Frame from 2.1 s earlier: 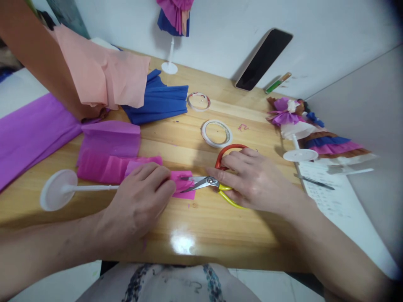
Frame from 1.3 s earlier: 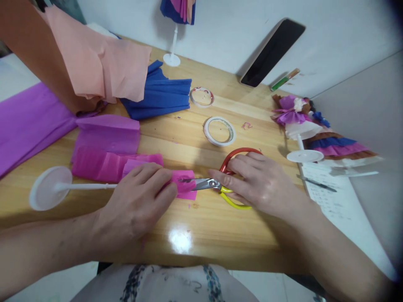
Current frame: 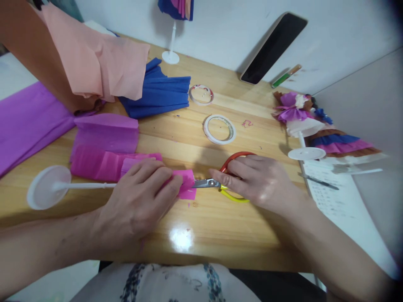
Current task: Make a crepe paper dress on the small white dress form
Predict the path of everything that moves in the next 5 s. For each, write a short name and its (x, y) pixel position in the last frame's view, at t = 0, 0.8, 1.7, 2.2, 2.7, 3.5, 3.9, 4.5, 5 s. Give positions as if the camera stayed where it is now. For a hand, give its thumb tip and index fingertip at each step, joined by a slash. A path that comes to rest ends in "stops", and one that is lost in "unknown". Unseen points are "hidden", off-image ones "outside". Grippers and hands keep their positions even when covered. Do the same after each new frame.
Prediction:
scissors with red and yellow handles: (214, 183) (215, 186) (212, 185) (206, 184) (200, 186) (200, 186) (200, 184) (201, 188) (200, 189)
white dress form with pink and purple crepe dress: (175, 183) (175, 183) (172, 184) (171, 185) (168, 187) (167, 189) (167, 189) stops
left hand: (175, 191)/(182, 181) (181, 180)/(181, 185) (168, 185)/(169, 195) (166, 177)/(169, 189) (167, 178)/(167, 189) (163, 178)/(165, 189) (164, 175)/(165, 188) (162, 176)/(164, 185) (162, 173)/(164, 181)
right hand: (224, 173)/(214, 172) (222, 178)/(213, 176) (220, 178)/(212, 174) (214, 178)/(204, 171) (207, 181)/(196, 173) (208, 179)/(196, 172) (207, 182)/(195, 171) (206, 182)/(195, 175) (206, 183)/(195, 176)

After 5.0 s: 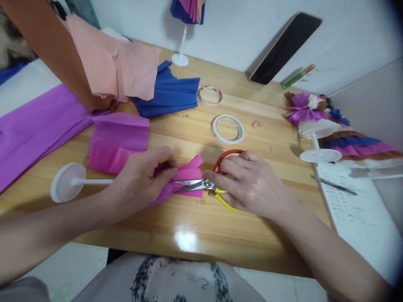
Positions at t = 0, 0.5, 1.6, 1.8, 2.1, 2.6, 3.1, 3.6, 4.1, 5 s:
scissors with red and yellow handles: (210, 185) (217, 194) (205, 183) (210, 181) (236, 162) (234, 164) (239, 163) stops
white dress form with pink and purple crepe dress: (174, 185) (173, 184) (172, 186) (172, 186) (166, 184) (166, 184) (166, 184) (171, 180) (180, 182) (180, 179)
small pink crepe paper strip: (189, 164) (191, 165) (191, 165) (191, 161) (186, 147) (173, 151) (168, 138) stops
left hand: (173, 168)/(174, 175) (172, 168)/(174, 175) (173, 166)/(175, 172) (173, 163)/(174, 169) (168, 153)/(170, 155) (170, 146)/(170, 125) (164, 138)/(172, 121) (180, 176)/(186, 162) (180, 190)/(188, 192) (181, 189)/(185, 190)
right hand: (215, 180)/(204, 173) (217, 195)/(208, 180) (215, 177)/(203, 174) (218, 179)/(206, 172) (237, 168)/(226, 153) (246, 162)/(234, 154) (206, 174)/(196, 177) (205, 179)/(199, 180) (201, 170)/(197, 178) (209, 174)/(210, 180)

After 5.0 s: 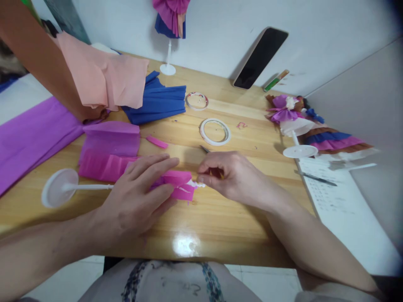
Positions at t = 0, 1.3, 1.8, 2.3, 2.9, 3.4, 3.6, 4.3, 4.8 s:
white dress form with pink and purple crepe dress: (170, 182) (171, 181) (172, 184) (168, 186) (161, 183) (158, 183) stops
left hand: (170, 191)/(174, 192) (178, 179)/(180, 177) (178, 172)/(174, 182) (182, 166)/(170, 179) (174, 161)/(168, 171) (169, 155)/(165, 163) (173, 158)/(167, 166) (176, 161)/(166, 170) (174, 158)/(168, 169)
right hand: (197, 175)/(199, 181) (186, 181)/(193, 187) (185, 181)/(191, 187) (186, 180)/(189, 186) (184, 183)/(191, 191) (184, 183)/(191, 192) (182, 182)/(192, 190) (181, 176)/(190, 184) (182, 177)/(167, 182)

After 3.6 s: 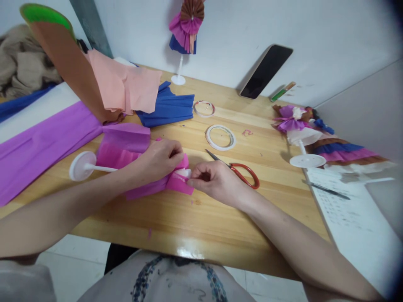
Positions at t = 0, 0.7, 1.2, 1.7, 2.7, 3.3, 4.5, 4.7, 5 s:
white dress form with pink and purple crepe dress: (165, 180) (167, 182) (166, 181) (166, 181) (167, 178) (167, 176) (174, 176) (175, 177) (178, 175)
left hand: (181, 158)/(175, 164) (183, 160)/(174, 168) (182, 158)/(176, 167) (182, 161)/(175, 171) (183, 159)/(182, 167) (170, 155)/(179, 155) (170, 172)/(174, 178) stops
right hand: (188, 180)/(197, 188) (187, 175)/(195, 183) (188, 175)/(174, 179) (185, 173)/(183, 178) (181, 177)/(172, 175) (185, 175)/(173, 174) (186, 175)/(175, 175) (186, 175)/(174, 173) (191, 164)/(183, 157)

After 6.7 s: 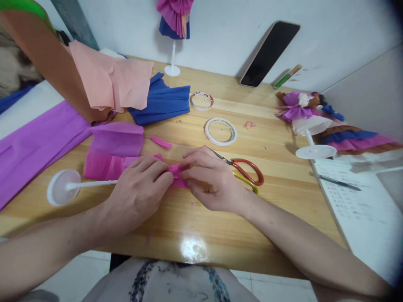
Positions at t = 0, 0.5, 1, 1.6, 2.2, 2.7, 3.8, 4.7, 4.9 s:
left hand: (168, 175)/(171, 180) (170, 178)/(169, 183) (173, 180)/(171, 181) (168, 172)/(167, 179) (167, 170)/(165, 179) (169, 177)/(169, 180) (168, 183)/(172, 179) stops
right hand: (190, 177)/(179, 182) (192, 173)/(179, 175) (199, 163)/(189, 165) (192, 173)/(197, 179) (194, 175)/(196, 184) (194, 174)/(197, 183) (184, 185)/(173, 180) (203, 171)/(189, 174) (202, 176)/(189, 182)

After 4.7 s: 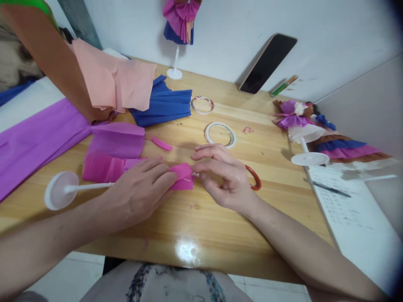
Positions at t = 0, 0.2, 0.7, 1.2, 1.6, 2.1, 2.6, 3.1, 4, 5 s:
left hand: (171, 185)/(174, 185) (168, 186)/(175, 186) (170, 187)/(182, 184) (173, 188)/(183, 187) (172, 190)/(180, 186) (171, 190)/(179, 186) (172, 190)/(180, 186) (173, 192)/(183, 183) (170, 189)/(174, 187) (171, 189)/(174, 185)
right hand: (204, 174)/(190, 176) (203, 179)/(190, 185) (197, 179)/(192, 185) (196, 179)/(191, 186) (194, 178)/(192, 185) (192, 177)/(192, 184) (186, 175)/(190, 182) (177, 174)/(179, 181) (176, 175)/(179, 174) (198, 175)/(186, 183)

